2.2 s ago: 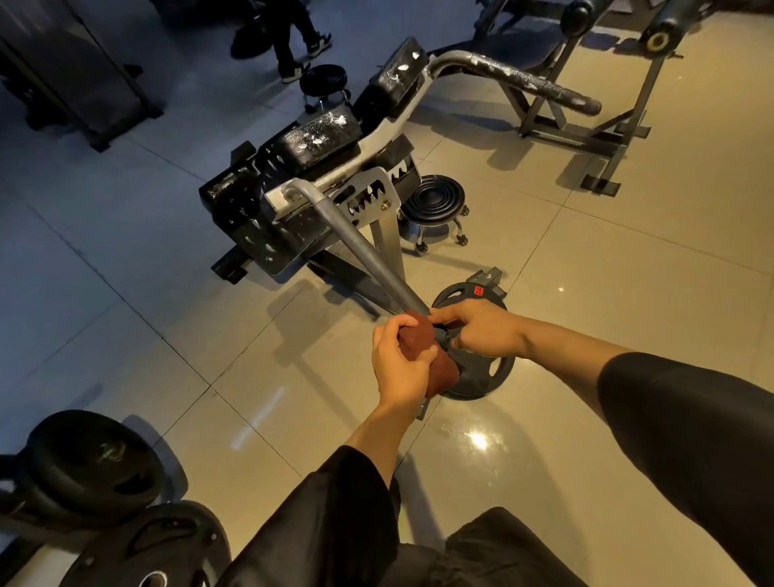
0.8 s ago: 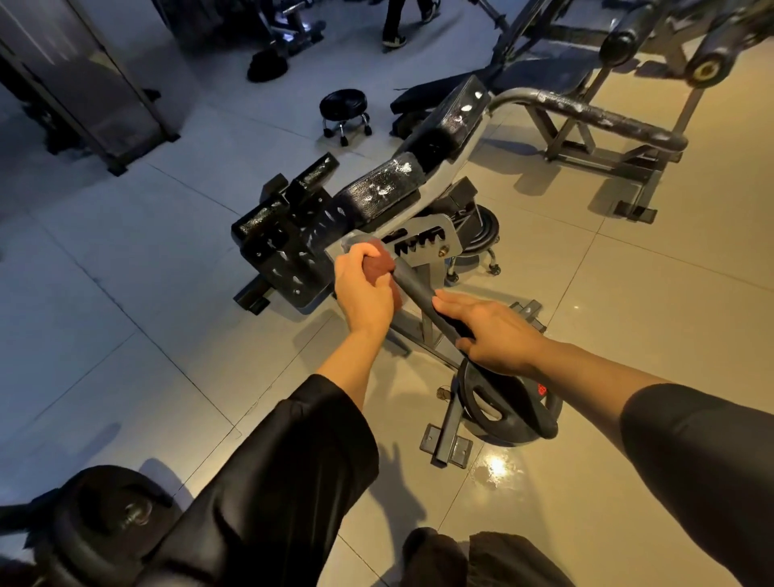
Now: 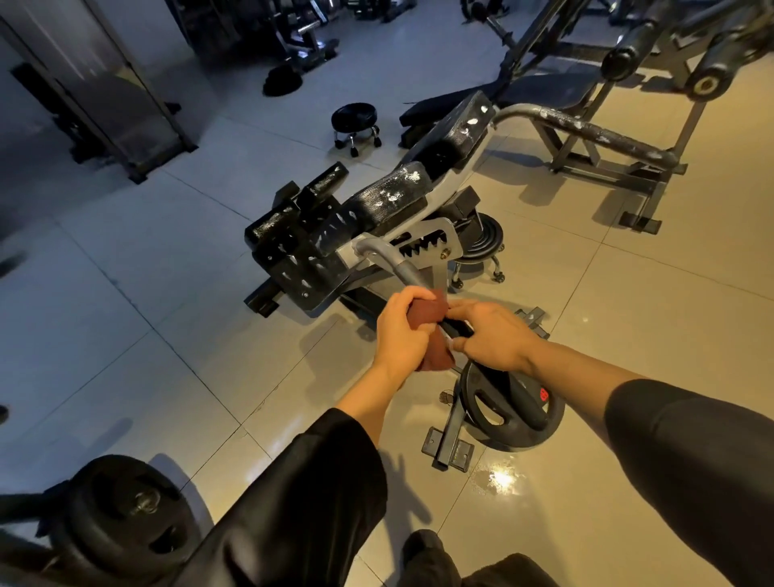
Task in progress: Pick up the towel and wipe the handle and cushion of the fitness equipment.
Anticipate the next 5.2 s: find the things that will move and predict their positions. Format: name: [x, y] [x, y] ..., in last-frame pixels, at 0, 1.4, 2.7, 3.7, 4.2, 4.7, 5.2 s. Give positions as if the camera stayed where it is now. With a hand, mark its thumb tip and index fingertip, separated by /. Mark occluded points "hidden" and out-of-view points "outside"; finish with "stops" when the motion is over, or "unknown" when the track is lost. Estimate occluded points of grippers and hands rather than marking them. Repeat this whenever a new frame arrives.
reddish-brown towel: [429, 327] [403, 262] [391, 287] [413, 296] [485, 369] [524, 387] [524, 400]
left hand: [427, 328]/[434, 301] [377, 294]/[385, 242] [360, 285]/[391, 245] [387, 303]/[409, 260] [435, 360]/[464, 322] [438, 366]/[465, 316] [441, 369]/[465, 314]
right hand: [449, 341]/[429, 301] [402, 273]/[420, 256] [391, 284]/[396, 261] [422, 303]/[427, 288] [489, 374]/[492, 363] [520, 382]/[536, 371] [520, 396]/[538, 380]

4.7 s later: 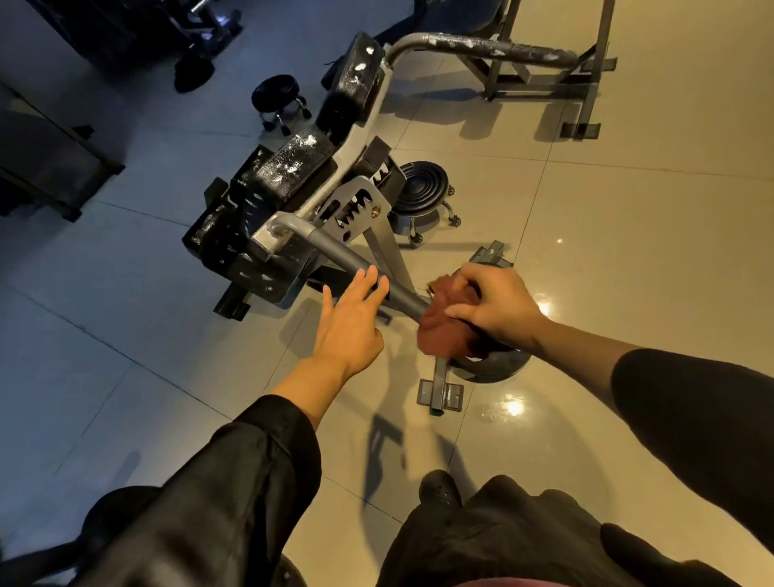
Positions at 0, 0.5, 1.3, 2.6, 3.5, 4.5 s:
reddish-brown towel: [445, 322] [447, 334] [446, 339] [341, 275] [357, 275] [453, 332]
left hand: [367, 323]/[382, 269] [370, 325]/[381, 267] [370, 328]/[382, 267] [286, 265]/[300, 217] [310, 282]/[310, 230] [395, 351]/[404, 290]
right hand: [441, 318]/[452, 304] [445, 330]/[454, 312] [463, 338]/[465, 321] [353, 294]/[349, 281] [382, 311]/[350, 274] [477, 334]/[464, 328]

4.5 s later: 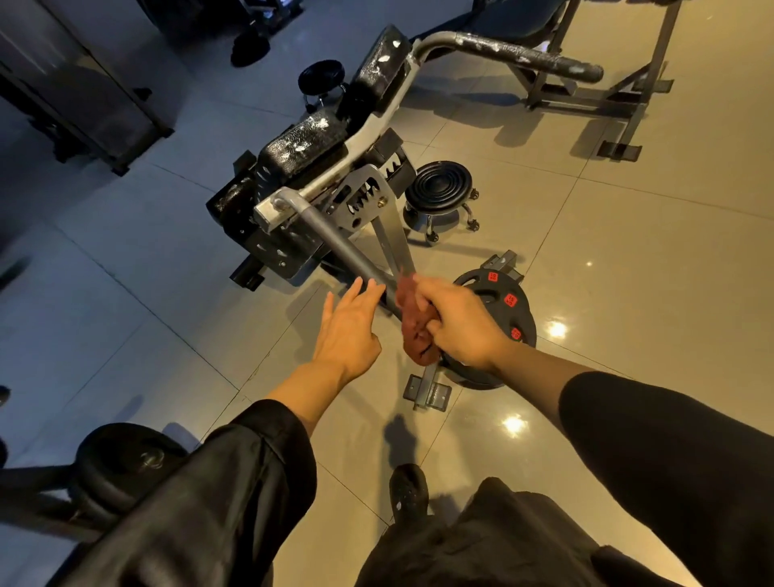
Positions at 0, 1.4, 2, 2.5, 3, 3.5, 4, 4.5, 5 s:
reddish-brown towel: [416, 320] [283, 232] [328, 238] [352, 212] [373, 199] [348, 230] [393, 260] [452, 297] [543, 110]
left hand: [362, 330]/[381, 274] [286, 238]/[262, 221] [338, 261]/[328, 232] [354, 237]/[338, 208] [323, 231]/[307, 204] [336, 243]/[310, 222] [391, 289]/[355, 263] [446, 337]/[410, 309] [525, 118]/[516, 98]
right hand: [440, 326]/[426, 317] [357, 283]/[346, 246] [353, 285]/[352, 247] [366, 230]/[360, 187] [379, 195]/[372, 169] [352, 233]/[339, 225] [398, 255]/[382, 251] [455, 304]/[441, 294] [545, 105]/[532, 68]

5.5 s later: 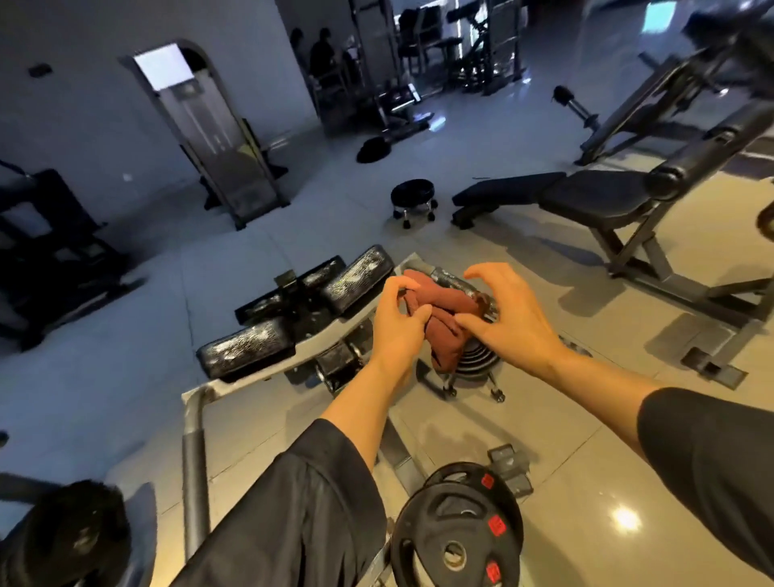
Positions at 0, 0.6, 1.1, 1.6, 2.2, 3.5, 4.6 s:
reddish-brown towel: [444, 315] [448, 288] [434, 282] [463, 294] [462, 294] [458, 286] [436, 297]
left hand: [430, 315]/[429, 290] [406, 280]/[414, 270] [411, 289]/[422, 254] [408, 291]/[427, 256] [413, 297]/[429, 257] [414, 299]/[428, 258] [418, 303]/[428, 260]
right hand: [455, 321]/[460, 285] [463, 275]/[450, 250] [434, 291]/[427, 254] [476, 333]/[459, 304] [462, 315]/[457, 300] [464, 330]/[458, 307] [433, 282]/[445, 275]

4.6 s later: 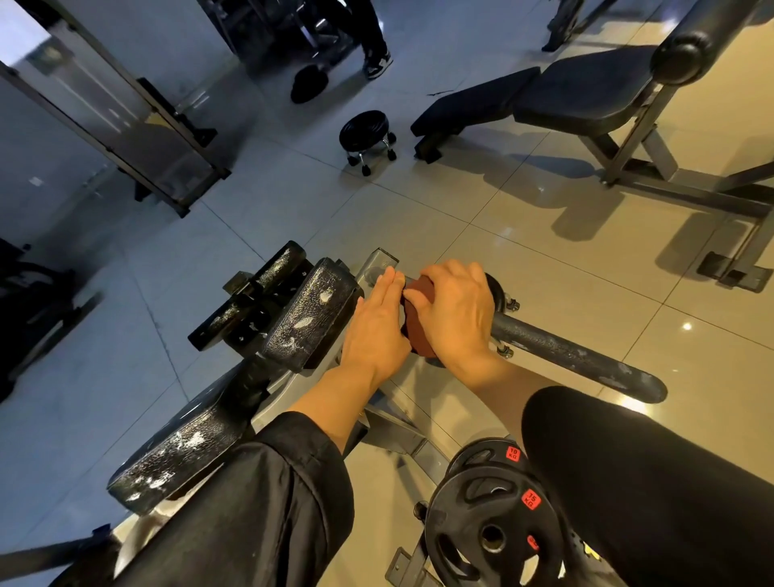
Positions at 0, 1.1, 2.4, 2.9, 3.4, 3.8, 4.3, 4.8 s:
reddish-brown towel: [420, 317] [467, 340] [569, 383] [581, 377] [592, 382] [559, 367] [467, 317] [516, 345]
left hand: [397, 332]/[397, 267] [438, 353]/[447, 289] [481, 369]/[507, 303] [479, 375]/[506, 308] [485, 369]/[506, 304] [453, 358]/[468, 289] [418, 338]/[429, 267] [426, 349]/[437, 275]
right hand: [412, 297]/[426, 282] [453, 317]/[449, 287] [586, 385]/[580, 334] [580, 384]/[584, 336] [580, 376]/[574, 344] [565, 373]/[560, 327] [470, 340]/[464, 320] [527, 355]/[526, 328]

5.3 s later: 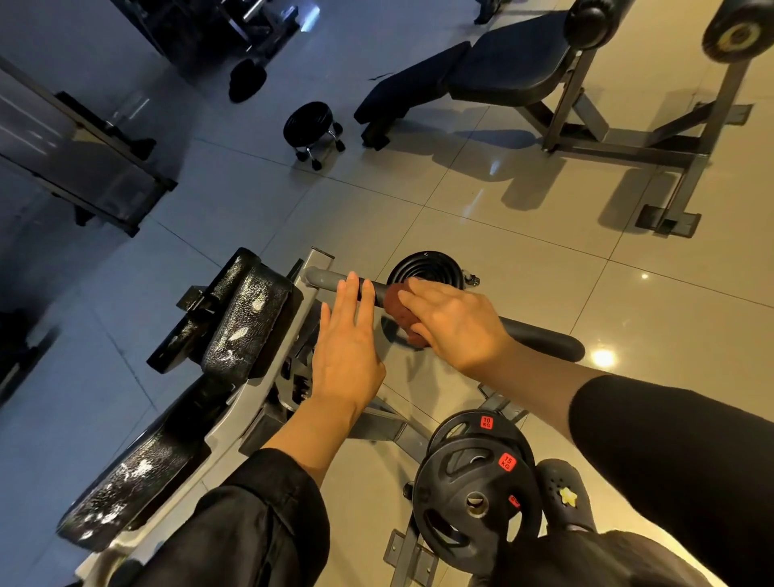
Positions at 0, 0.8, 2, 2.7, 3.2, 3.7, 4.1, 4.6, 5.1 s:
reddish-brown towel: [405, 311] [444, 328] [343, 357] [350, 327] [393, 303] [383, 296] [478, 319] [527, 260] [435, 255]
left hand: [365, 344]/[362, 271] [399, 354]/[405, 284] [324, 329]/[303, 318] [351, 319]/[332, 304] [388, 287]/[367, 278] [366, 314]/[357, 283] [441, 348]/[418, 304] [468, 358]/[438, 312] [421, 297]/[365, 279]
right hand: [424, 342]/[414, 301] [441, 342]/[429, 301] [398, 306]/[385, 291] [431, 315]/[391, 287] [407, 311]/[375, 250] [397, 301]/[362, 272] [494, 330]/[456, 308] [539, 265]/[504, 226] [446, 256]/[423, 241]

